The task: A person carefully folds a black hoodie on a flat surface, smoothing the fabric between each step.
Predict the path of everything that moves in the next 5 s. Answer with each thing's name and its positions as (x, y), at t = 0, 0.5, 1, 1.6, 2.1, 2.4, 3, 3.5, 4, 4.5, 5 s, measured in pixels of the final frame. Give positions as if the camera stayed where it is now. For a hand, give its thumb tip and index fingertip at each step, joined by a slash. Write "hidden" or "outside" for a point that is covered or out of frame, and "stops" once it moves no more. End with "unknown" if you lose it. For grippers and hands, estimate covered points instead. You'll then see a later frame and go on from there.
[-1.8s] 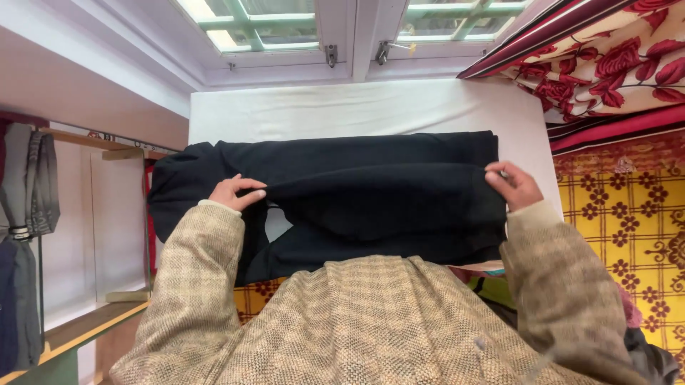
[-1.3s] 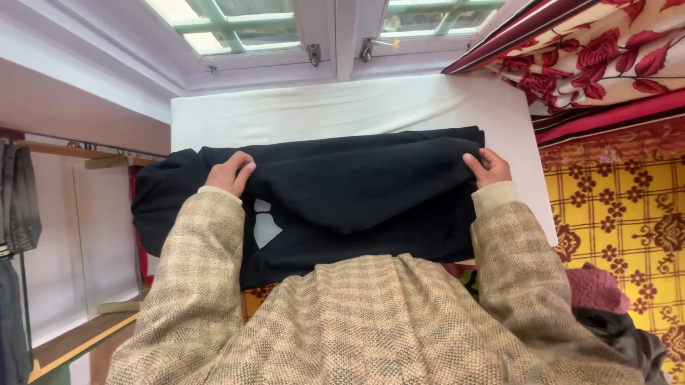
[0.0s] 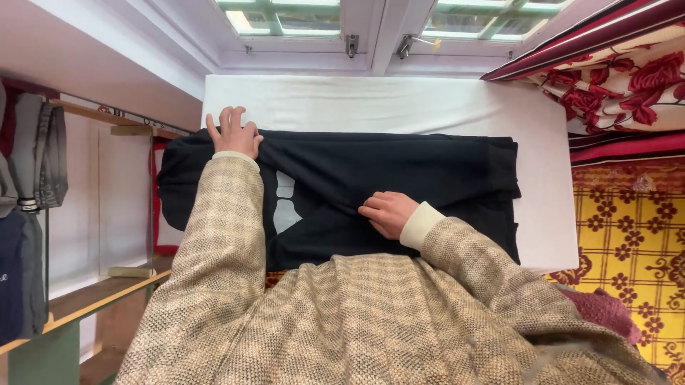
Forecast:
black hoodie: (342, 196) (352, 193) (348, 192) (351, 192) (363, 175) (362, 182) (356, 188) (345, 198) (328, 200) (353, 199) (349, 214)
left hand: (261, 139)/(255, 135) (332, 179)/(318, 149) (285, 141)/(278, 138) (289, 133)/(277, 135) (368, 208)/(365, 196) (356, 217)/(350, 203) (327, 178)/(307, 150) (165, 204)/(155, 227) (162, 194)/(137, 194) (262, 225)/(253, 212) (279, 195)/(274, 198)
right hand: (366, 222)/(365, 212) (407, 174)/(418, 146) (485, 145)/(492, 139) (488, 142)/(494, 137) (388, 189)/(387, 171) (382, 200)/(377, 172) (440, 169)/(456, 142) (411, 186)/(420, 159) (412, 186)/(419, 160) (376, 180)/(376, 154) (297, 192)/(284, 168)

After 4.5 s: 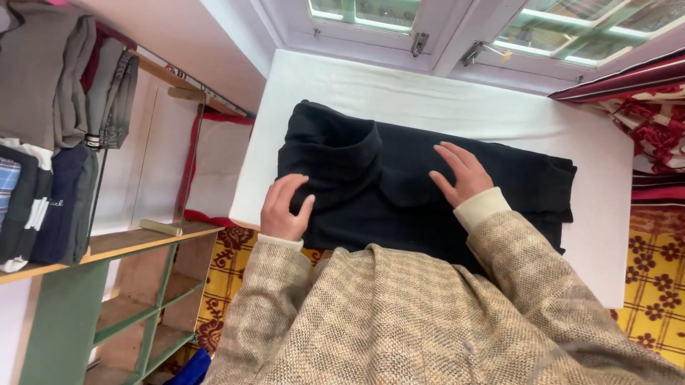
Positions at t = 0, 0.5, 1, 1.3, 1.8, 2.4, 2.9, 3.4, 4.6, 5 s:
black hoodie: (407, 187) (404, 199) (401, 206) (417, 178) (431, 189) (428, 197) (437, 202) (436, 201) (399, 207) (416, 194)
left hand: (314, 196)/(309, 180) (340, 167)/(332, 170) (294, 144)/(294, 151) (329, 119)/(315, 131) (347, 135)/(358, 118) (361, 174)/(354, 168) (388, 154)/(363, 160) (400, 172)/(391, 166) (331, 233)/(321, 200) (315, 161)/(313, 138)
right hand: (431, 174)/(436, 148) (356, 169)/(349, 142) (363, 170)/(373, 149) (370, 201)/(378, 197) (375, 229)/(376, 226) (383, 245)/(388, 243) (389, 244)/(388, 246) (393, 242)/(394, 247) (392, 197)/(399, 161) (364, 257)/(343, 233)

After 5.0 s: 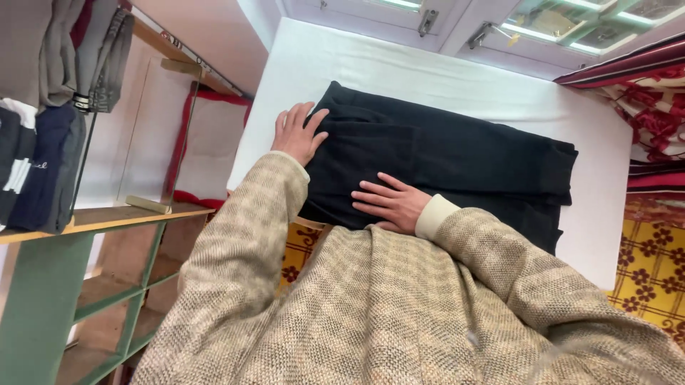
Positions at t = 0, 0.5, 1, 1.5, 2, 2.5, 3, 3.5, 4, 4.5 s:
black hoodie: (428, 169) (423, 163) (416, 157) (415, 167) (469, 179) (488, 190) (492, 203) (436, 184) (426, 180) (426, 180)
left hand: (325, 133)/(324, 109) (330, 227)/(334, 192) (346, 189)/(335, 156) (293, 176)/(265, 167) (407, 203)/(397, 180) (421, 254)/(436, 219) (416, 256)/(396, 201) (290, 216)/(271, 206) (334, 212)/(326, 198) (326, 213)/(309, 208)
right hand: (374, 228)/(353, 204) (357, 202)/(342, 176) (344, 181)/(337, 150) (397, 174)/(401, 142) (448, 163)/(422, 142) (436, 173)/(442, 159) (461, 178)/(430, 161) (381, 220)/(381, 199) (427, 208)/(419, 211) (433, 218)/(432, 219)

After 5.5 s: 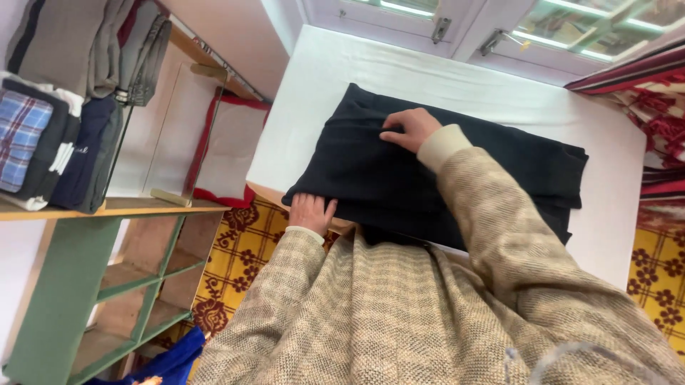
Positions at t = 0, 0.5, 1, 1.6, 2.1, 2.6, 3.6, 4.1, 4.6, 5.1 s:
black hoodie: (417, 176) (412, 177) (432, 167) (440, 166) (447, 166) (439, 173) (447, 170) (446, 166) (436, 165) (446, 173)
left hand: (336, 201)/(322, 202) (333, 209)/(325, 197) (329, 209)/(321, 196) (332, 176)/(330, 171) (359, 135)/(353, 133) (353, 131)/(350, 128) (358, 196)/(355, 191) (386, 167)/(377, 138) (348, 153)/(329, 129) (333, 156)/(316, 147)
right hand: (383, 136)/(385, 128) (395, 143)/(400, 128) (430, 207)/(431, 195) (437, 197)/(446, 193) (415, 202)/(421, 193) (448, 133)/(457, 130) (448, 205)/(450, 202) (397, 175)/(410, 143) (424, 174)/(443, 145) (396, 191)/(400, 157)

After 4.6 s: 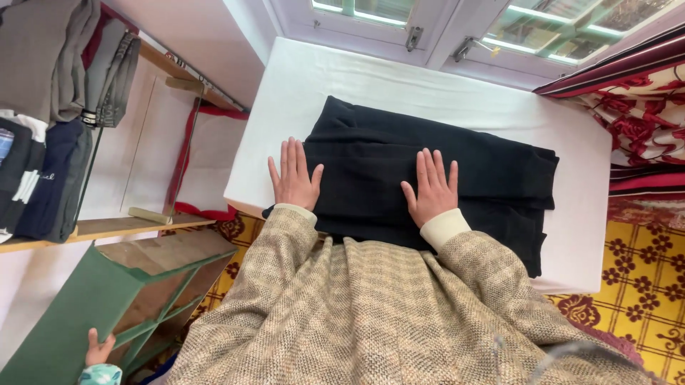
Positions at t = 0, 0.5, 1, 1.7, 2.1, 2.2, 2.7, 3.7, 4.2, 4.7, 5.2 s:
black hoodie: (409, 174) (420, 182) (429, 185) (461, 183) (477, 192) (484, 193) (499, 194) (518, 198) (531, 195) (510, 196) (500, 203)
left hand: (322, 167)/(302, 144) (308, 170)/(290, 161) (340, 171)/(328, 156) (437, 258)/(439, 230) (432, 223)/(438, 192) (444, 233)/(458, 203) (463, 240)/(495, 227) (473, 239)/(505, 228) (497, 228)/(507, 220) (473, 144)/(475, 116) (497, 154)/(480, 136)
right hand: (398, 184)/(415, 154) (371, 202)/(373, 168) (374, 196)/(379, 164) (404, 171)/(415, 158) (495, 189)/(500, 177) (505, 193)/(509, 180) (546, 201)/(563, 186) (542, 256)/(558, 252) (518, 198)/(541, 177) (545, 243)/(581, 239) (508, 254)/(491, 268)

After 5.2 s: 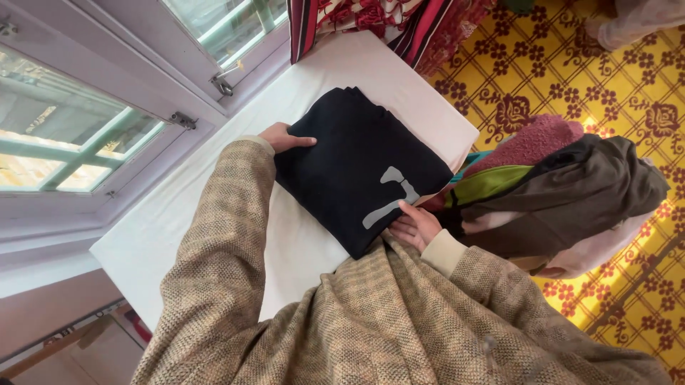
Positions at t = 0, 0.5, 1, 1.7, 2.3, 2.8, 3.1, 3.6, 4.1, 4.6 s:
black hoodie: (359, 166) (324, 165) (289, 183) (284, 178) (279, 182) (295, 178) (287, 178) (291, 183) (293, 183) (283, 175)
left hand: (317, 141)/(297, 136) (274, 166)/(268, 169) (255, 228)/(248, 232) (269, 185)/(243, 168) (246, 189)/(223, 179) (213, 169)/(220, 183) (231, 147)/(224, 156) (228, 147)/(226, 158) (208, 161)/(216, 176) (218, 163)/(204, 155)
right hand: (398, 198)/(408, 206) (370, 164)/(386, 157) (325, 140)/(333, 129) (290, 151)/(282, 124) (250, 145)/(238, 130) (254, 116)/(280, 111) (222, 130)/(241, 128) (229, 135)/(255, 137) (253, 98)/(278, 100) (238, 116)/(233, 102)

